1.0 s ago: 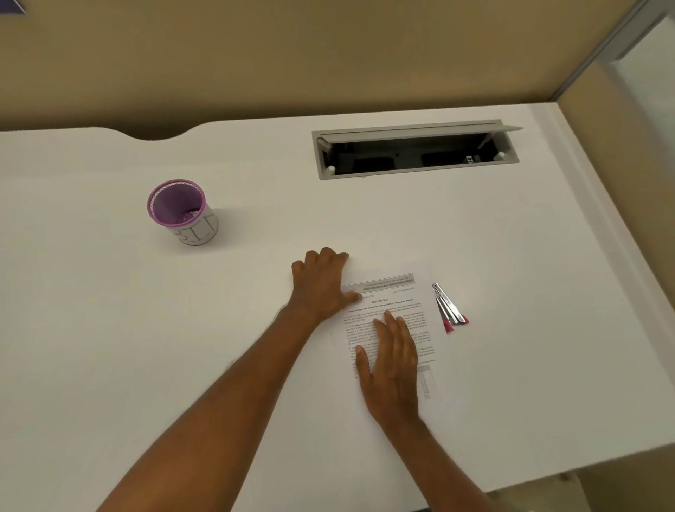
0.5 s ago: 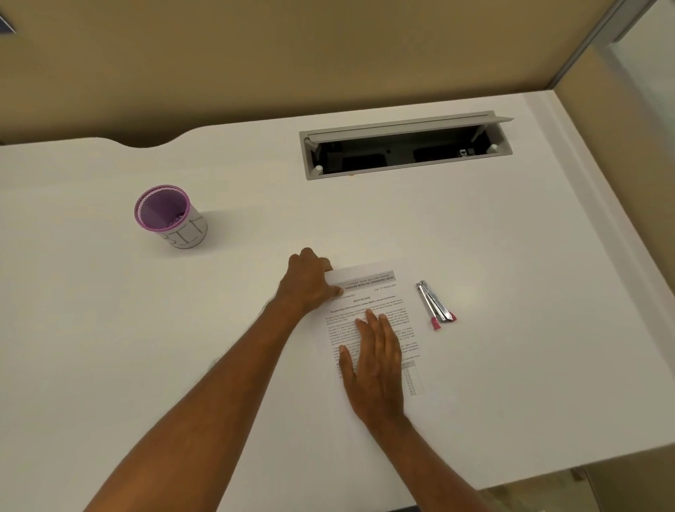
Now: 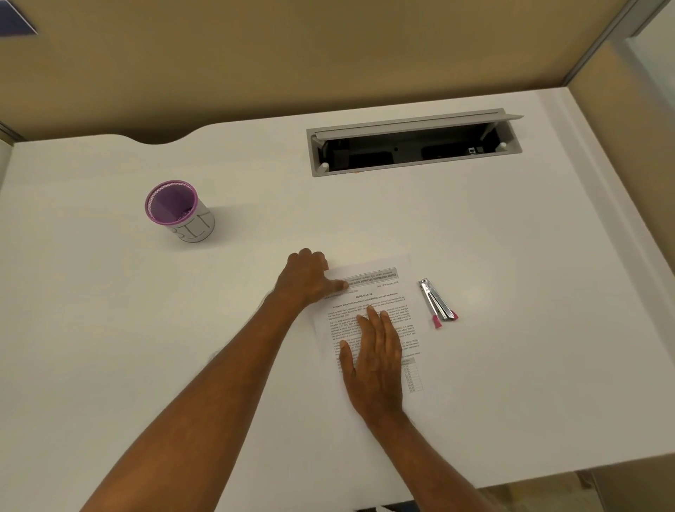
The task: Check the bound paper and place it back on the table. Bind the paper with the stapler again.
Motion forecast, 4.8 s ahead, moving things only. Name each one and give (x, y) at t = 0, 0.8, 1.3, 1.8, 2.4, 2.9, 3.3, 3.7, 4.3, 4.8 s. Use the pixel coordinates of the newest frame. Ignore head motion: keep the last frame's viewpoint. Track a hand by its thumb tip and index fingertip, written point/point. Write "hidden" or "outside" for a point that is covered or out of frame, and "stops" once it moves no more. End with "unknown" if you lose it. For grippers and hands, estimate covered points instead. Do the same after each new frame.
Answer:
printed paper sheets: (379, 336) (377, 339) (361, 328) (313, 222) (321, 277) (330, 319) (337, 318) (333, 321) (332, 325) (332, 327)
small silver and pink stapler: (437, 302) (437, 302) (437, 302) (437, 302) (437, 302) (437, 303) (411, 258) (337, 219) (317, 243) (315, 243)
left hand: (347, 285)/(322, 270) (333, 284)/(341, 286) (311, 277)/(323, 275) (238, 191)/(247, 175) (259, 217)/(278, 222) (286, 260)/(296, 278) (295, 255)/(306, 270) (293, 255)/(306, 271) (294, 260)/(305, 270) (295, 261)/(303, 271)
right hand: (349, 342)/(365, 319) (351, 341)/(368, 317) (380, 304)/(412, 278) (380, 207)/(382, 187) (374, 257)/(373, 246) (431, 323)/(445, 313) (398, 243)/(418, 247) (317, 227)/(332, 214) (301, 257)/(304, 235) (302, 251)/(311, 246)

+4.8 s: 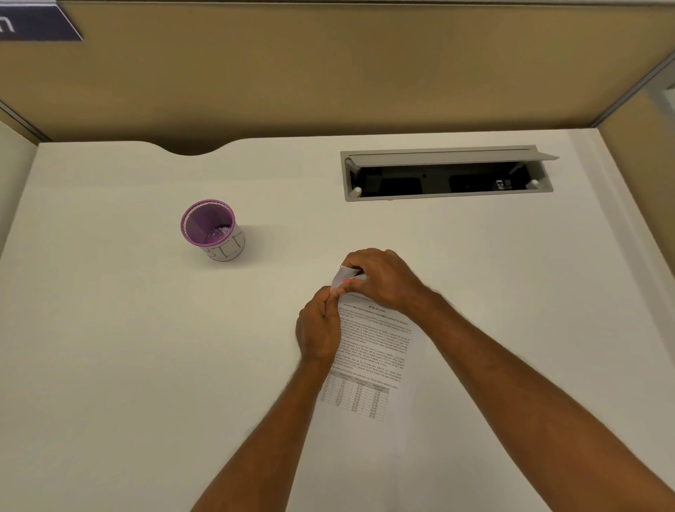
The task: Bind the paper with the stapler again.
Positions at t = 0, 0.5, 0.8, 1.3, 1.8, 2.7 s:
printed paper sheets: (366, 362) (369, 354) (371, 350) (377, 331) (366, 278) (364, 281)
small silver and pink stapler: (353, 276) (415, 260) (473, 348) (485, 374) stops
left hand: (330, 291)/(336, 300) (327, 288)/(336, 304) (325, 289)/(335, 307) (322, 281)/(334, 289) (345, 291)/(326, 261) (346, 301)/(327, 268)
right hand: (340, 282)/(348, 278) (393, 260)/(407, 245) (455, 348)/(477, 342) (424, 334)/(438, 312) (401, 304)/(416, 278) (390, 310)/(406, 279)

